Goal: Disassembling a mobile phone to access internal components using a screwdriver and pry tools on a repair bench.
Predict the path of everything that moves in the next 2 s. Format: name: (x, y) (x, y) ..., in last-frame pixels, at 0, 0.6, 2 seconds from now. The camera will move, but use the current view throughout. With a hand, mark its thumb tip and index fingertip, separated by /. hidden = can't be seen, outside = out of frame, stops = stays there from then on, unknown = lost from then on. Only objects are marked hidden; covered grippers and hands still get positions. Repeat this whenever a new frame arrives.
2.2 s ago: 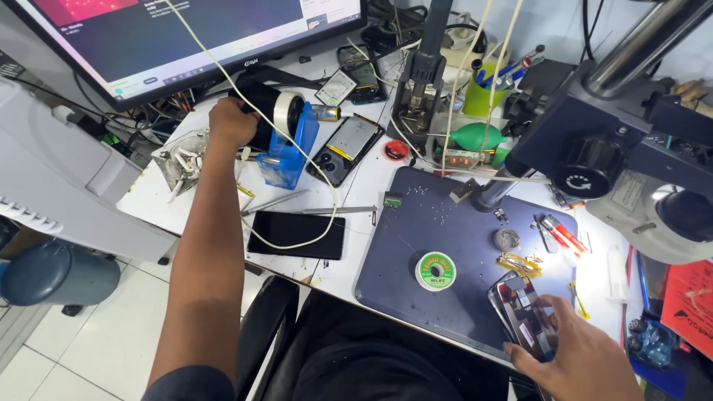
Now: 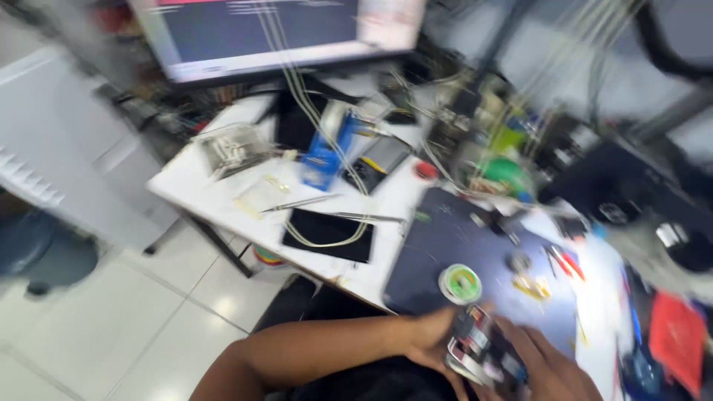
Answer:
green and white solder wick spool: (460, 284) (491, 240) (453, 147)
silver-backed LCD panel with flex cable: (486, 345) (511, 287) (504, 290)
phone midframe chassis: (463, 362) (477, 282) (485, 291)
left hand: (486, 305)/(502, 374) (458, 261)/(471, 227) (426, 140)/(436, 134)
right hand: (481, 379)/(497, 312) (514, 323)/(526, 265) (492, 254)/(482, 254)

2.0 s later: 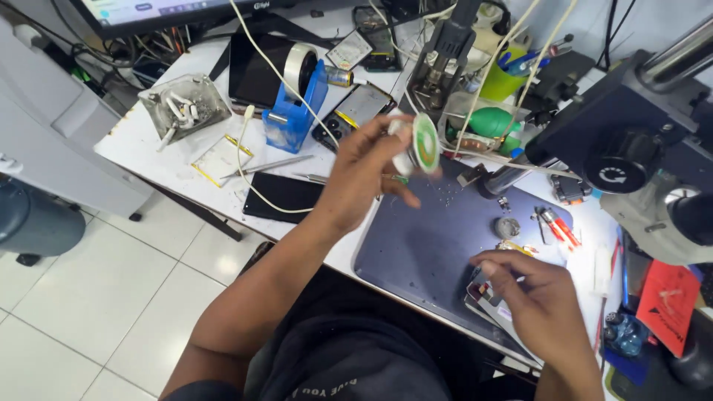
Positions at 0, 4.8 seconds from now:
green and white solder wick spool: (419, 145) (366, 147)
silver-backed LCD panel with flex cable: (498, 303) (545, 315)
left hand: (406, 135)/(422, 128) (450, 199)/(449, 183)

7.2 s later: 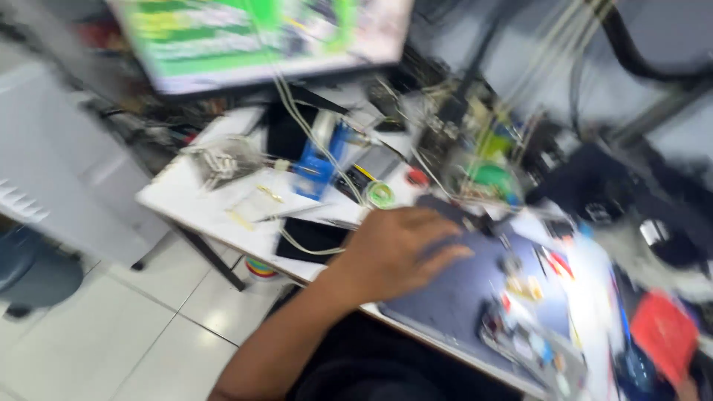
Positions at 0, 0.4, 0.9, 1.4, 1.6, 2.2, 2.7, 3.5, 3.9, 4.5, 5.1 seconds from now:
silver-backed LCD panel with flex cable: (535, 348) (535, 348) (482, 298) (476, 299) (474, 298) hidden hidden (474, 289) (495, 290) (538, 299) (588, 288)
phone midframe chassis: (467, 323) (467, 323) (447, 311) (444, 302) (444, 302) hidden hidden (444, 301) (455, 315) (477, 304) (484, 306)
left hand: (449, 239)/(440, 222) (460, 278)/(454, 253) (453, 324)/(468, 262) (445, 318)/(457, 260) (445, 319)/(456, 264) (438, 301)/(458, 264) (439, 296)/(455, 264) (444, 300)/(453, 253) (450, 312)/(463, 262) stops
right hand: (671, 337)/(680, 324) (590, 325)/(606, 319) (484, 336)/(493, 278) (469, 334)/(483, 273) (467, 327)/(486, 271) unknown

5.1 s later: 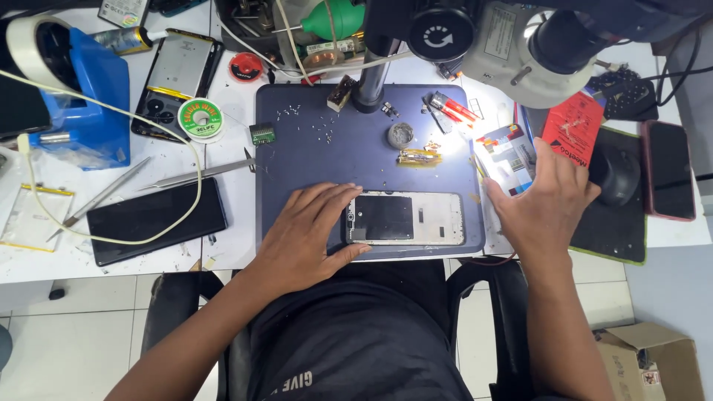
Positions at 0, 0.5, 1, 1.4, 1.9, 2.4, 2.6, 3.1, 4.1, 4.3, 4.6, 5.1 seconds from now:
silver-backed LCD panel with flex cable: (508, 159) (501, 179) (512, 181) stops
phone midframe chassis: (404, 218) (408, 214) (415, 210) (414, 210) (413, 211) (412, 215) (419, 206) (402, 224) (378, 217) (372, 220) (373, 218) (380, 215)
left hand: (367, 248)/(359, 191) (363, 230)/(352, 176) (362, 215)/(355, 176) (364, 218)/(355, 178) (362, 218)/(354, 179) (364, 229)/(352, 172) (360, 230)/(356, 171) (368, 219)/(361, 200) (358, 214)/(336, 183) (350, 262)/(333, 187) (354, 257)/(325, 180) (219, 126)/(185, 86)
right hand: (483, 179)/(536, 142) (504, 186)/(498, 164) (461, 234)/(472, 224) (465, 236)/(470, 222) (463, 235)/(467, 223) (478, 255)/(467, 185) (454, 220)/(472, 163) (434, 226)/(437, 226) (397, 251)/(406, 188) (391, 260)/(405, 193) (391, 253)/(402, 185) (396, 239)/(409, 179)

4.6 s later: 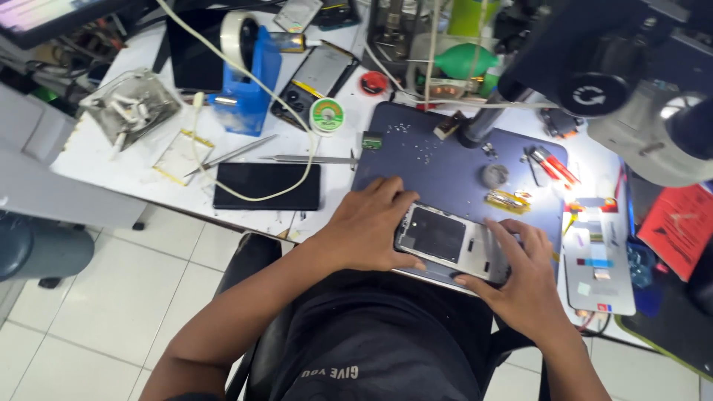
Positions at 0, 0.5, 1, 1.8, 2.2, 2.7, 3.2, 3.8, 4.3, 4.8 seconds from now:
green and white solder wick spool: (326, 115) (335, 113) (306, 43) (353, 123) stops
phone midframe chassis: (452, 243) (462, 241) (461, 242) (458, 244) (456, 243) (456, 245) (457, 245) (474, 244) (463, 238) (476, 233)
phone battery with orange pull tab: (321, 71) (321, 71) (321, 71) (321, 71) (334, 71) (342, 69) (319, 14) (326, 172) (315, 174) (315, 174)
left hand: (424, 272)/(418, 195) (348, 124)/(337, 87) (333, 49)/(304, 7) (344, 93)/(309, 71) (337, 90)/(303, 61) (337, 92)/(314, 73) (313, 30)/(305, 35) (306, 210)/(325, 188) (435, 262)/(445, 201) (446, 216)/(440, 206)
right hand: (460, 280)/(489, 222) (470, 268)/(500, 217) (469, 269)/(498, 220) (471, 271)/(495, 222) (470, 271)/(494, 223) (469, 271)/(493, 224) (470, 271)/(494, 223) (470, 275)/(501, 222) (470, 275)/(501, 220) (516, 248)/(529, 227)

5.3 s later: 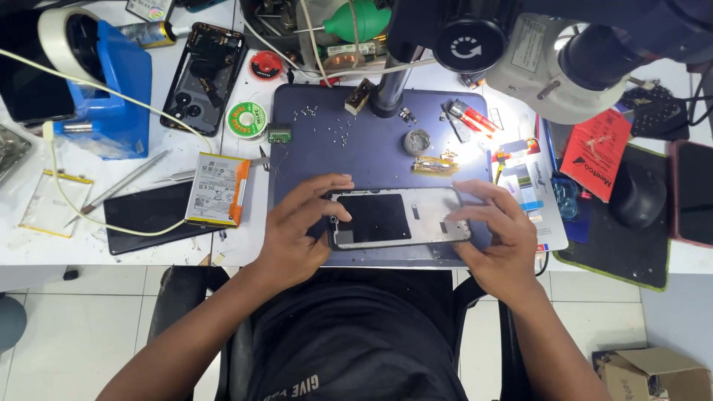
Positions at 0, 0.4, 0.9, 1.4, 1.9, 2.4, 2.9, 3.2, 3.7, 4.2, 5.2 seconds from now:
phone midframe chassis: (399, 217) (400, 228) (398, 231) (398, 226) (396, 225) (397, 222) (386, 230) (388, 231) stops
red paper packet: (596, 151) (596, 151) (596, 151) (598, 135) (626, 138) (639, 142) stops
blue pen-shaped tool: (550, 147) (550, 147) (550, 147) (550, 147) (550, 147) (580, 136) (518, 191) (489, 220) (465, 237) (392, 223) (396, 215)
left hand: (341, 216)/(349, 223) (337, 220)/(352, 221) (340, 220)/(358, 202) (359, 232)/(354, 203) (356, 230)/(351, 201) (359, 233)/(352, 199) (361, 259)/(353, 198) (361, 262)/(349, 202) (358, 260)/(351, 212) (360, 260)/(361, 214) (361, 258)/(362, 214)
right hand: (456, 231)/(451, 219) (433, 261)/(447, 197) (560, 200)/(560, 204) (550, 139)/(634, 124) (596, 125)/(637, 94) (556, 137)/(582, 159) (547, 229)/(540, 212) (517, 254)/(510, 231) (491, 263)/(486, 253) (440, 239)/(424, 210) (452, 229)/(424, 208)

